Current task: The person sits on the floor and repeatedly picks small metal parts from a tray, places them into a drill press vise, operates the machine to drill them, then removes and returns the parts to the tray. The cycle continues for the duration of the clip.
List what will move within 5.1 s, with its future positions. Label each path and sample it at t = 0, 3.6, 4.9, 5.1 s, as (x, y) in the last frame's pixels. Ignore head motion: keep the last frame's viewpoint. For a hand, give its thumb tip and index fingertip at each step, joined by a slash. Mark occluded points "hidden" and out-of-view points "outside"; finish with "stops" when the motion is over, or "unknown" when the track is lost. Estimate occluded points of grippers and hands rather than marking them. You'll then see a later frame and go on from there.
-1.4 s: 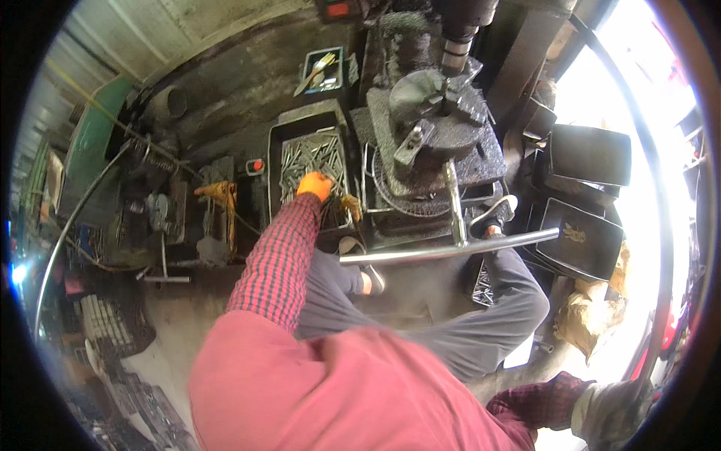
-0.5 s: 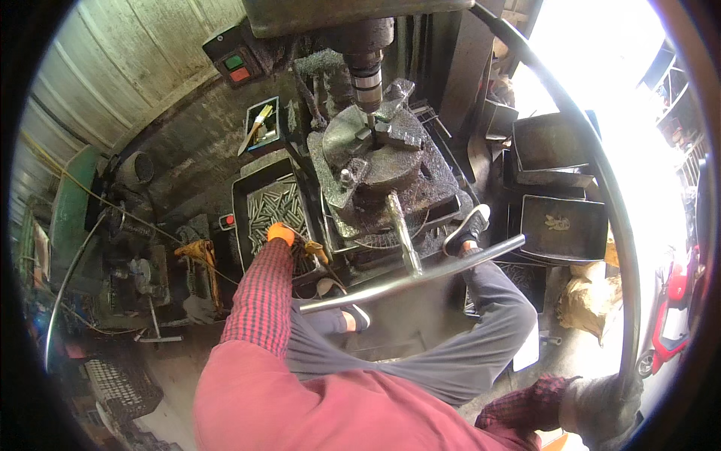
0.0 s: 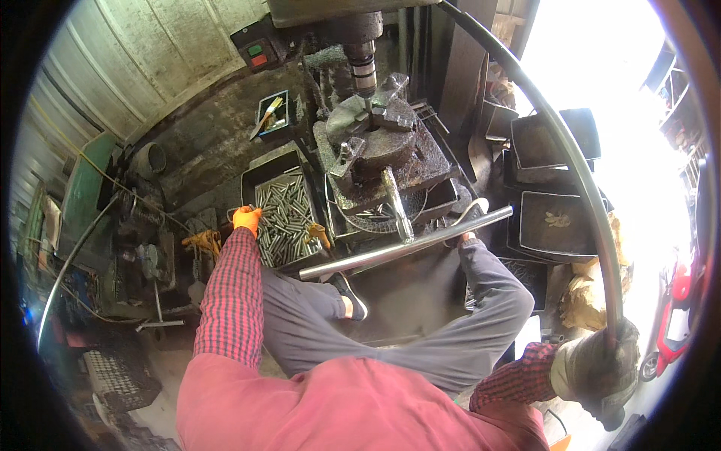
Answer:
long curved drill feed lever: (567, 143) hidden (638, 84) (638, 84)
left hand: (261, 210)/(253, 207) (264, 214)/(265, 202) (351, 241)/(355, 242) (353, 241)/(357, 242)

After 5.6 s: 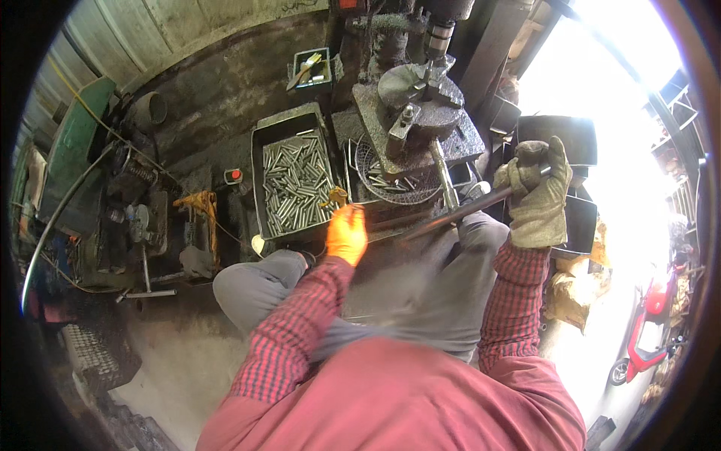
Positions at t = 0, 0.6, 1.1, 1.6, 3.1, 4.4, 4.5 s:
small metal pin: hidden (290, 123) (412, 77) (418, 72) (425, 80) hidden hidden
left hand: (359, 210)/(359, 209) (296, 128)/(297, 118) (406, 69)/(408, 67) (420, 77)/(413, 76) (424, 83)/(419, 79) (295, 88)/(275, 79) (298, 86)/(280, 77)
right hand: (559, 136)/(524, 147) (371, 231)/(377, 195) (479, 220)/(494, 185) (486, 223)/(499, 184) (475, 204)/(492, 158) (499, 189)/(505, 190) (498, 189)/(505, 191)

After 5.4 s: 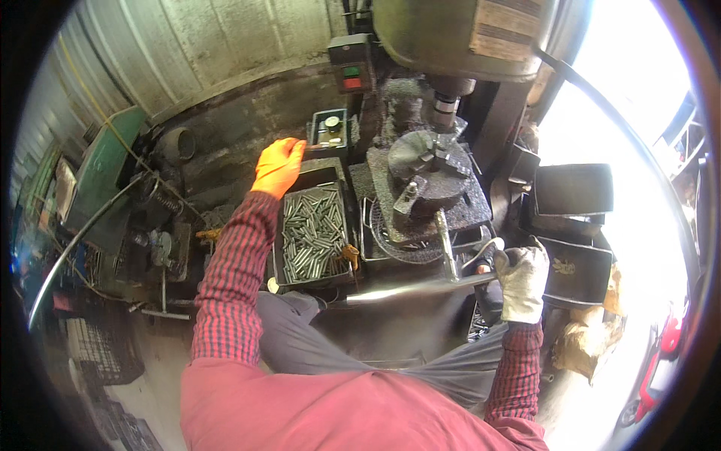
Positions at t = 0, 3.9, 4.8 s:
long curved drill feed lever: (642, 149) hidden (606, 218)
small wooden-handled brush: (319, 145) (320, 130) (320, 130)
small metal pin: hidden (296, 244) (296, 207)
left hand: (304, 143)/(300, 145) (298, 244)/(289, 243) (294, 204)/(297, 200)

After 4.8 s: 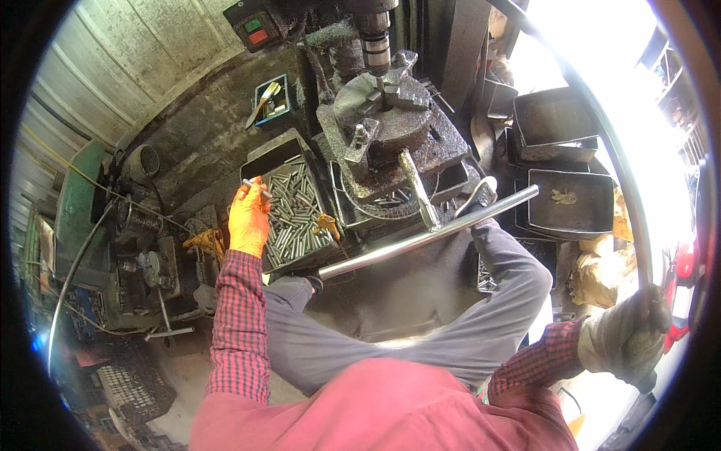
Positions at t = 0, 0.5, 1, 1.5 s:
long curved drill feed lever: (604, 124) (606, 110) (612, 105) (617, 102)
left hand: (253, 185)/(256, 180) (240, 187)/(248, 184) stops
right hand: (648, 369)/(648, 349) (659, 364)/(662, 329) (669, 357)/(673, 323) unknown

